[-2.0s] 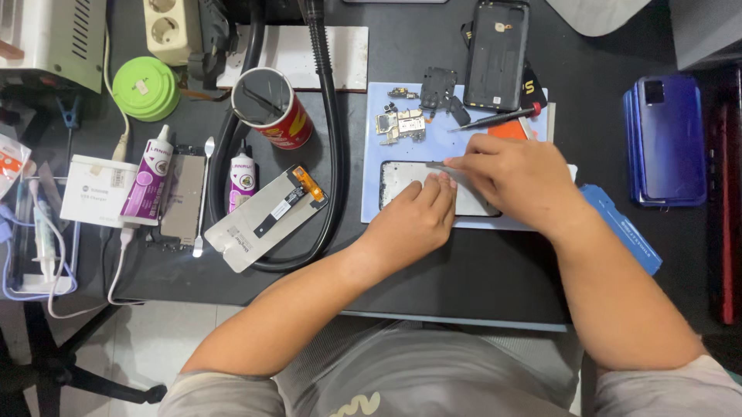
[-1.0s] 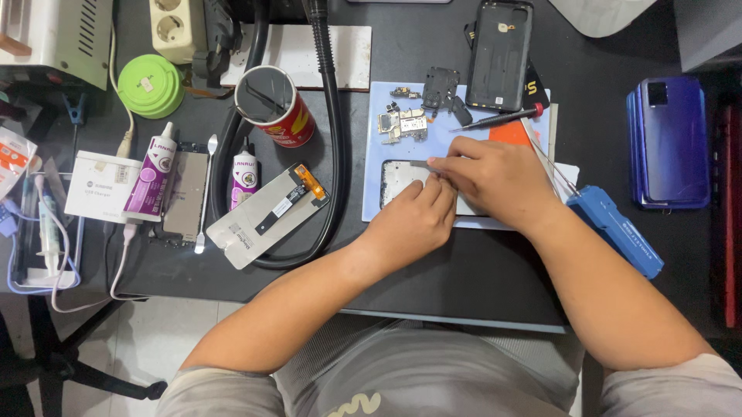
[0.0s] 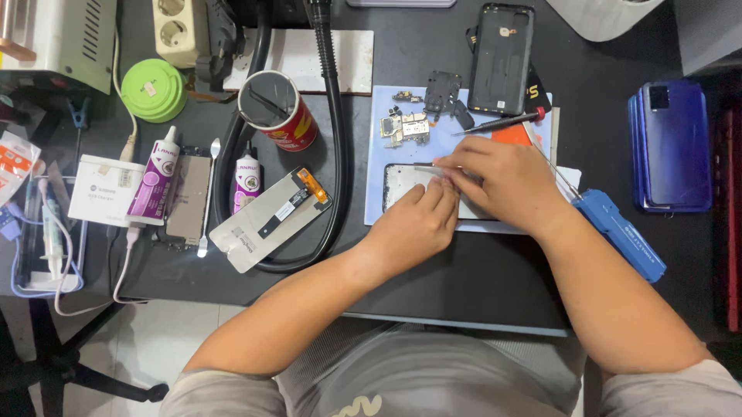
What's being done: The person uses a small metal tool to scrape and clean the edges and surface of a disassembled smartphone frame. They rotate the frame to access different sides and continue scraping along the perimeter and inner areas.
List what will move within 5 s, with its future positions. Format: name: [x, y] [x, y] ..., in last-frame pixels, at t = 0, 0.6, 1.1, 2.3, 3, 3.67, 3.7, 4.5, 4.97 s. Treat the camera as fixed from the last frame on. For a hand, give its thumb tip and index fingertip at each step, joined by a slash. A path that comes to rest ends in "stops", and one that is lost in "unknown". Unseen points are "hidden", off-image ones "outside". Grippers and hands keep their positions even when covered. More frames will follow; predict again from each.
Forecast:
left hand: [438, 217]/[446, 188] [437, 218]/[451, 186] [438, 216]/[449, 184] [369, 281]/[375, 241] [271, 325]/[268, 282] [315, 315]/[306, 276] [320, 315]/[311, 276] [442, 239]/[453, 208] [457, 232]/[457, 199]
right hand: [449, 174]/[440, 165] [442, 169]/[450, 159] [431, 172]/[453, 157] [450, 176]/[452, 166] [456, 176]/[453, 166] [456, 176]/[455, 167] [455, 176]/[454, 168] [453, 174]/[453, 166] [452, 172]/[457, 158]

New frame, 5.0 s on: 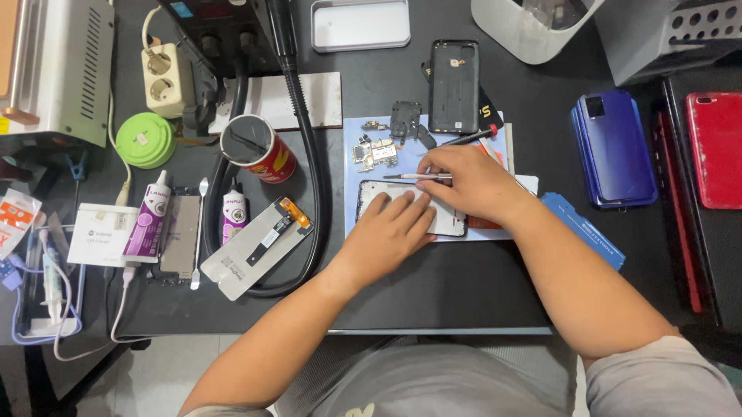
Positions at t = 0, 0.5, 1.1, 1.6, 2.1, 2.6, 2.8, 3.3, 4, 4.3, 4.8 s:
silver precision scraping knife: [423, 176] [417, 173] [422, 173] [421, 172] [419, 175] [420, 173] [431, 173] [456, 182] [432, 185] [426, 185] [423, 185]
right hand: [420, 186]/[424, 173] [412, 185]/[423, 170] [419, 186]/[428, 172] [413, 184]/[428, 169] [414, 188]/[426, 171] [416, 186]/[422, 170] [428, 185]/[425, 162] [459, 190]/[449, 180] [432, 191]/[421, 184] [431, 194]/[415, 185] [429, 195]/[410, 185]

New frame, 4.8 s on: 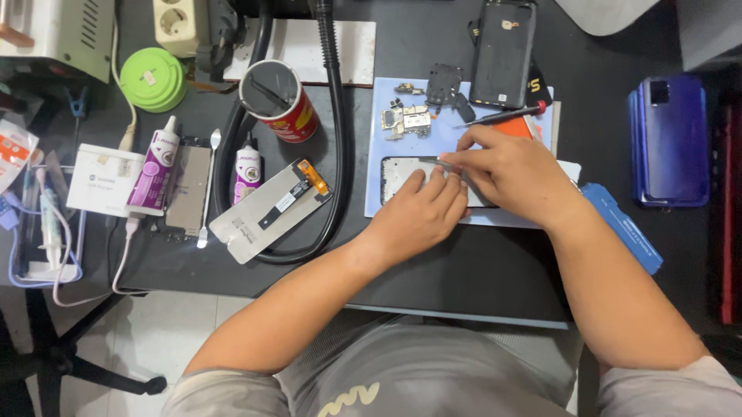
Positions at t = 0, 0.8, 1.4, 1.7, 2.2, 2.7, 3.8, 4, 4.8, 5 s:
silver precision scraping knife: [460, 163] [445, 144] [441, 147] [438, 150] [434, 151] [434, 153] [435, 153] [476, 136] [623, 236] [616, 236]
right hand: [465, 174]/[445, 162] [432, 162]/[447, 149] [435, 165]/[450, 152] [428, 163]/[446, 152] [422, 159]/[450, 149] [431, 161]/[446, 152] [434, 161]/[447, 152] [454, 145]/[464, 141] [644, 261]/[623, 320] [604, 280]/[596, 313]

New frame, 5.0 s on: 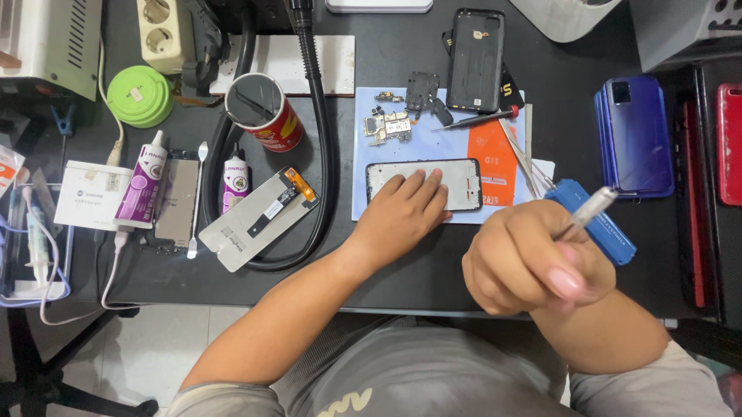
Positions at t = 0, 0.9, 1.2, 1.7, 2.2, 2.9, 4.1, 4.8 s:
smartphone frame with silver inner plate: [424, 185] [427, 189] [436, 145] [404, 160] [412, 176] [424, 179] [408, 171] [410, 175]
silver precision scraping knife: [581, 217] [476, 163] [495, 149] [483, 137] [518, 132] [497, 157] [488, 168] [492, 190]
left hand: [447, 218]/[440, 186] [402, 221]/[387, 163] [426, 182]/[384, 89] [379, 125]/[422, 110] [368, 121]/[446, 119] [404, 164]/[425, 138] [360, 139]/[424, 122] [368, 148]/[418, 127]
right hand: [572, 256]/[569, 289] [448, 219]/[435, 156] [449, 191]/[457, 126] [495, 129]/[500, 128] [495, 122]/[506, 88] [446, 152]/[478, 162] [458, 153]/[462, 142] [438, 159]/[450, 161]

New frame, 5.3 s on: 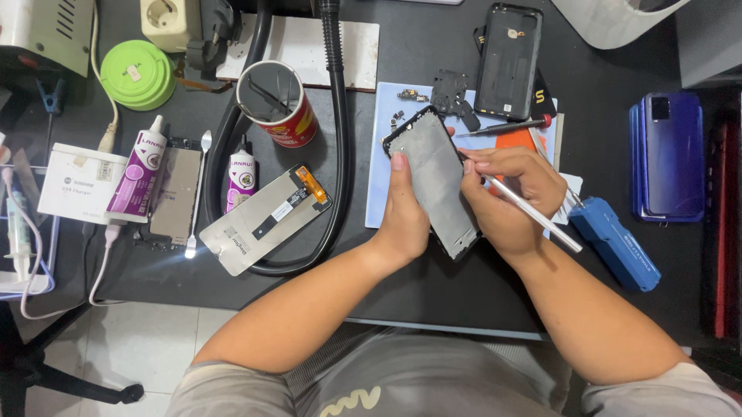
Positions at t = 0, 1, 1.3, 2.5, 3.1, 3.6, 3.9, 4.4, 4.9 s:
smartphone frame with silver inner plate: [435, 182] [436, 183] [436, 184] [442, 190] [441, 189] [438, 178] [441, 180] [443, 183] [450, 186]
silver precision scraping knife: [523, 205] [523, 211] [517, 213] [520, 208] [523, 211] [553, 190] [519, 194] [508, 198] [510, 196]
left hand: [396, 154]/[446, 132] [401, 160]/[446, 134] [405, 161]/[450, 138] [410, 163]/[456, 160] [411, 165]/[456, 161] [394, 152]/[457, 153] [406, 156]/[455, 155] [420, 164]/[453, 165] [435, 173]/[450, 139]
right hand: [465, 164]/[480, 170] [465, 163]/[484, 172] [464, 164]/[480, 173] [466, 160]/[486, 171] [467, 162]/[485, 173] [548, 174]/[510, 119] [475, 155]/[508, 160] [468, 153]/[504, 166] [471, 150]/[504, 163]

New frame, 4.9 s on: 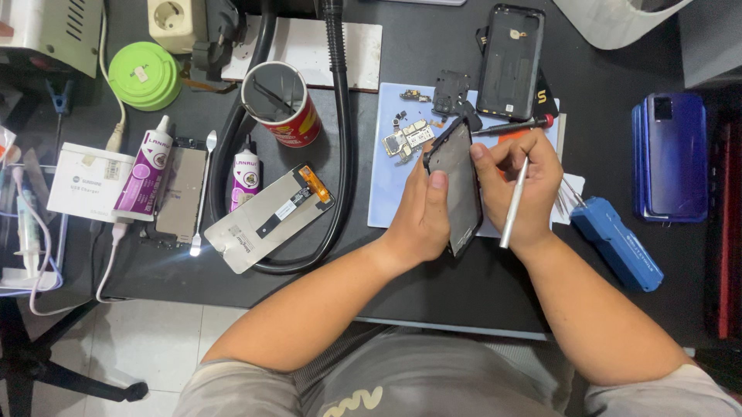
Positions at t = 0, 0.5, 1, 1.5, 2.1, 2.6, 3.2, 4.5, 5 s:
silver precision scraping knife: [515, 196] [512, 195] [510, 199] [506, 199] [505, 193] [503, 195] [488, 200] [473, 195] [474, 198]
left hand: [439, 173]/[454, 139] [434, 168]/[455, 143] [431, 162]/[468, 154] [434, 160]/[468, 176] [428, 160]/[462, 163] [435, 164]/[458, 145] [433, 156]/[453, 149] [423, 149]/[446, 149] [420, 148]/[443, 153]
right hand: [475, 149]/[509, 163] [474, 149]/[508, 161] [473, 154]/[510, 167] [472, 152]/[505, 162] [470, 147]/[501, 157] [471, 144]/[512, 160] [469, 149]/[493, 160] [462, 151]/[473, 145] [463, 152]/[477, 152]

